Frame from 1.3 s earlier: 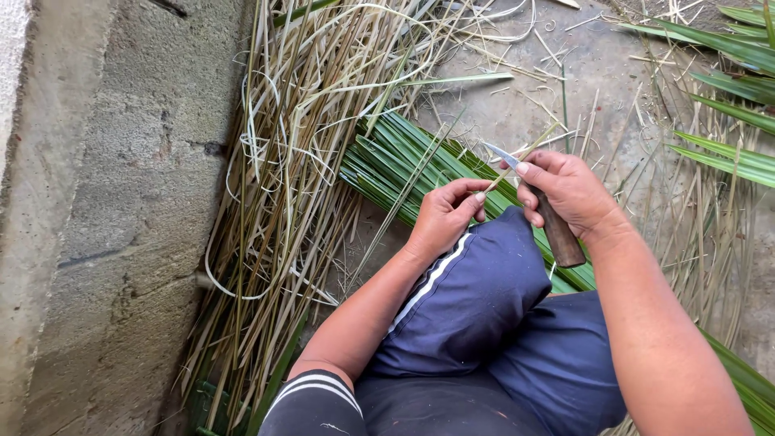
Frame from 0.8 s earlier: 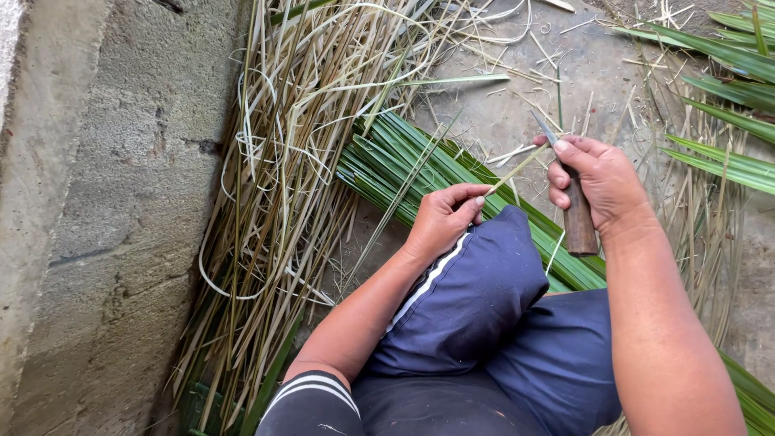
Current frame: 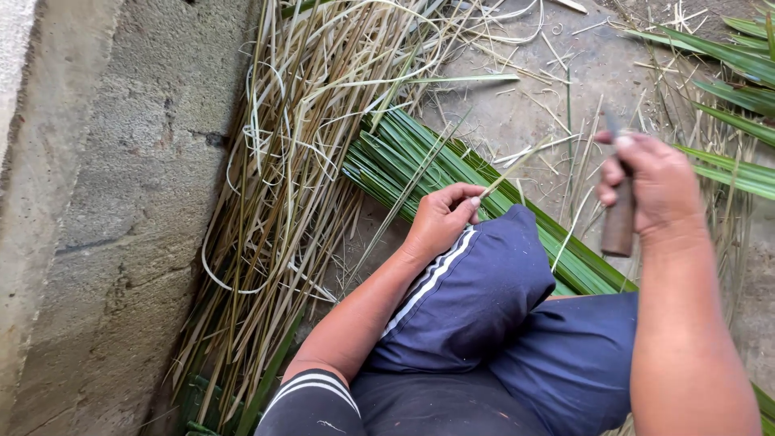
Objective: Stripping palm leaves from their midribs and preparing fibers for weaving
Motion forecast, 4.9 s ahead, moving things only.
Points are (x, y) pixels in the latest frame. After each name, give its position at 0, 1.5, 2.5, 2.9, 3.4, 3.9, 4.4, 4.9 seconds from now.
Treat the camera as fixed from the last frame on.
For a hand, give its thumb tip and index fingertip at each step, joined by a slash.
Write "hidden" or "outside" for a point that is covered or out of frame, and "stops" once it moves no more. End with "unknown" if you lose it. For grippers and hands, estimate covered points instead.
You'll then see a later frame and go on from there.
small knife with wooden handle: (619, 188) (541, 209) (585, 188) (531, 210) (543, 191) (607, 163) (537, 204) (563, 184)
long thin palm midrib strip: (490, 188) (504, 179) (493, 169) (494, 172) (496, 174) (493, 182) (496, 177) (502, 177)
left hand: (473, 203)/(487, 193) (492, 184)/(500, 184) (482, 179)/(491, 181) (487, 175)/(486, 173) (487, 181)/(491, 178) (485, 185)/(492, 185) (488, 181)/(496, 179) (491, 186)/(502, 186)
right hand: (617, 139)/(602, 133) (522, 182)/(513, 176) (576, 144)/(567, 135) (506, 177)/(496, 160) (527, 157)/(524, 154) (607, 119)/(602, 110) (516, 173)/(510, 162) (550, 147)/(549, 142)

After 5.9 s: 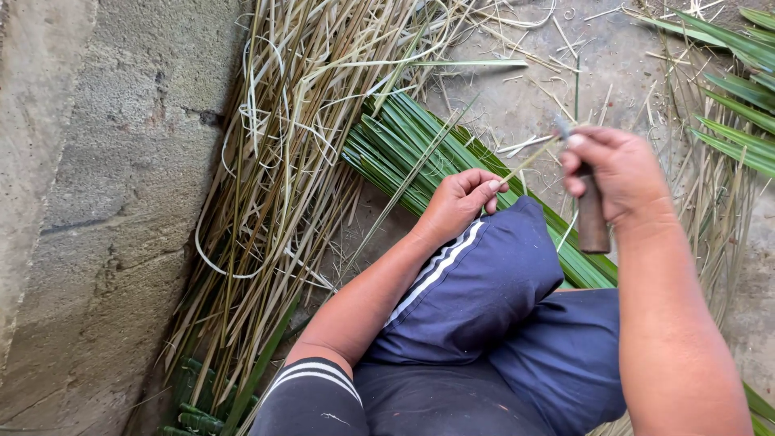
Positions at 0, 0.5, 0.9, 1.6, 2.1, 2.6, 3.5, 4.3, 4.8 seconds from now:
small knife with wooden handle: (585, 184) (568, 182) (568, 196) (574, 204) (571, 211) (563, 210) (563, 212) (576, 216) (581, 220)
long thin palm midrib strip: (510, 176) (498, 181) (521, 161) (539, 151) (537, 160) (534, 157) (531, 155) (528, 168) (523, 180)
left hand: (495, 185)/(505, 190) (490, 187)/(498, 189) (513, 167)/(520, 156) (530, 151)/(537, 150) (526, 160)/(528, 160) (525, 156)/(530, 155) (531, 169)/(537, 167) (520, 166)/(528, 174) (523, 188)/(529, 197)
right hand: (574, 142)/(568, 132) (556, 145)/(547, 139) (558, 140)/(551, 145) (561, 163)/(548, 133) (552, 171)/(533, 144) (550, 166)/(537, 139) (568, 129)/(558, 111) (548, 180)/(526, 152) (566, 165)/(554, 152)

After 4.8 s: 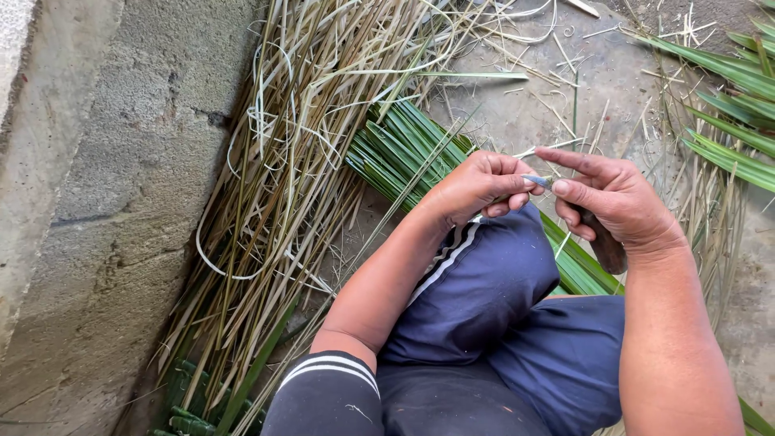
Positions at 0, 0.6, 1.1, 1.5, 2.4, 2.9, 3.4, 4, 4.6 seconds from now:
small knife with wooden handle: (587, 222) (571, 224) (563, 218) (617, 184) (569, 212) (551, 184) (537, 144) (533, 151) (523, 165)
long thin palm midrib strip: (530, 182) (529, 160) (529, 162) (515, 165) (471, 152) (498, 157) (523, 162) (524, 171) (517, 180)
left hand: (531, 189)/(536, 198) (525, 166)/(535, 168) (523, 166)/(532, 163) (508, 171)/(515, 165) (466, 164)/(475, 149) (489, 165)/(496, 153) (514, 172)/(518, 157) (518, 177)/(525, 167) (509, 184)/(516, 178)
right hand: (573, 168)/(561, 155) (554, 184)/(539, 151) (549, 171)/(537, 150) (633, 132)/(629, 123) (548, 188)/(547, 194) (550, 167)/(541, 170) (537, 152)/(539, 179) (528, 177)/(535, 184) (515, 184)/(537, 196)

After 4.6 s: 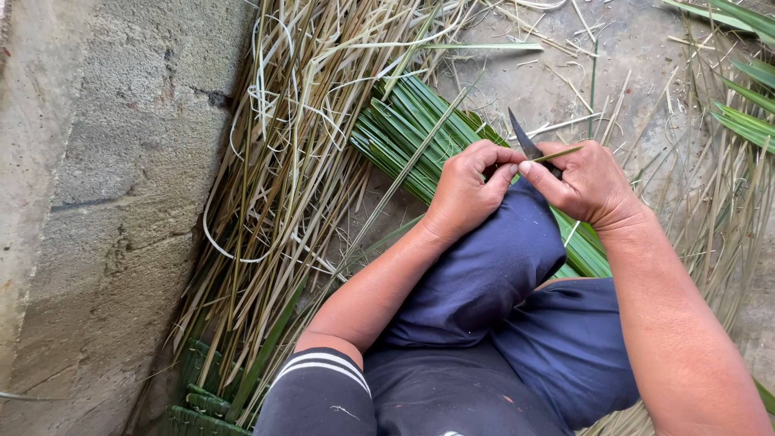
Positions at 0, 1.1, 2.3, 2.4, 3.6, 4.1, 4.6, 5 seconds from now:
long thin palm midrib strip: (524, 163) (515, 146) (385, 179) (405, 174) (491, 168) (502, 155) (498, 149) (506, 159)
left hand: (515, 168)/(523, 161) (513, 156)/(510, 136) (199, 370)/(195, 399) (208, 400)/(193, 422) (476, 181)/(490, 163) (484, 167)/(505, 145) (480, 144)/(494, 133) (507, 118)/(509, 152)
right hand: (522, 167)/(545, 181) (528, 184)/(520, 169) (765, 92)/(744, 92) (721, 72)/(707, 78) (523, 150)/(514, 140) (534, 154)/(532, 136) (519, 172)/(520, 160) (545, 159)/(551, 150)

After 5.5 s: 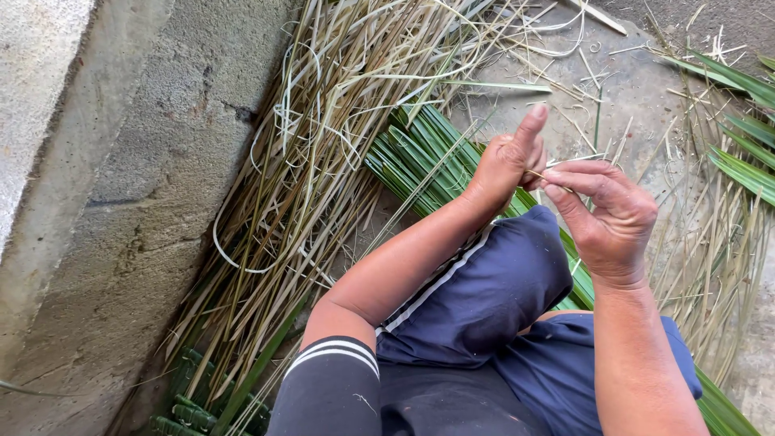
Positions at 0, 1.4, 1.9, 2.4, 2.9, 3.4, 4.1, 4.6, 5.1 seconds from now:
long thin palm midrib strip: (533, 173) (525, 189) (508, 198) (512, 192) (500, 177) (485, 186) (486, 172) (500, 183) (515, 179)
left hand: (539, 110)/(522, 168) (558, 138)/(555, 169) (540, 113)/(539, 137) (546, 113)/(571, 147) (505, 110)/(520, 123) (493, 94)/(515, 105) (487, 130)/(499, 136) (510, 130)/(525, 133) (519, 164)/(532, 172)
right hand: (545, 193)/(551, 183) (535, 202)/(537, 190) (521, 212)/(515, 198) (516, 206)/(520, 195) (529, 201)/(523, 177) (537, 202)/(539, 190) (547, 233)/(554, 213) (542, 195)/(544, 177) (548, 182)/(554, 170)

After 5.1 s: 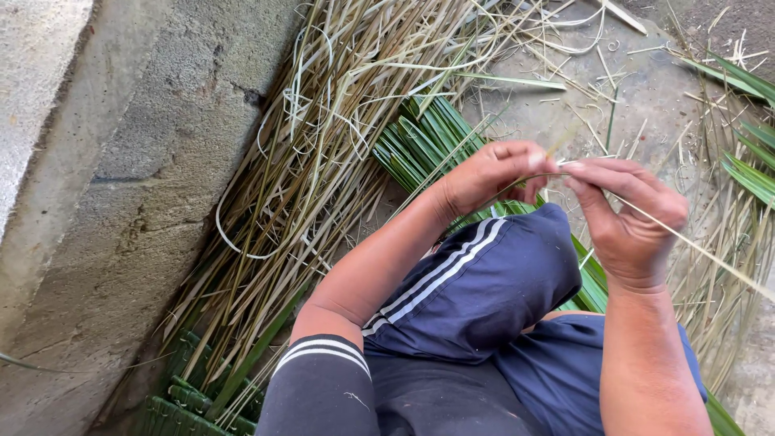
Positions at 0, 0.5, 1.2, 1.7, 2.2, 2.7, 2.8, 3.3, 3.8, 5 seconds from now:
long thin palm midrib strip: (533, 177) (496, 165) (483, 182) (519, 176) (517, 176) (504, 174) (515, 179) (511, 182) (531, 185) (519, 176)
left hand: (537, 161)/(551, 170) (498, 128)/(513, 132) (488, 108)/(502, 117) (532, 92)/(548, 96) (531, 127)/(546, 130) (496, 101)/(508, 102) (504, 102)/(515, 107) (492, 96)/(500, 104) (553, 137)/(567, 150) (534, 104)/(549, 109)
right hand: (567, 181)/(575, 169) (543, 227)/(537, 204) (542, 322)/(533, 320) (527, 190)/(527, 178) (535, 185)/(543, 172) (532, 217)/(538, 205) (539, 202)/(550, 180) (546, 208)/(548, 195) (546, 192)/(548, 177) (526, 183)/(528, 174)

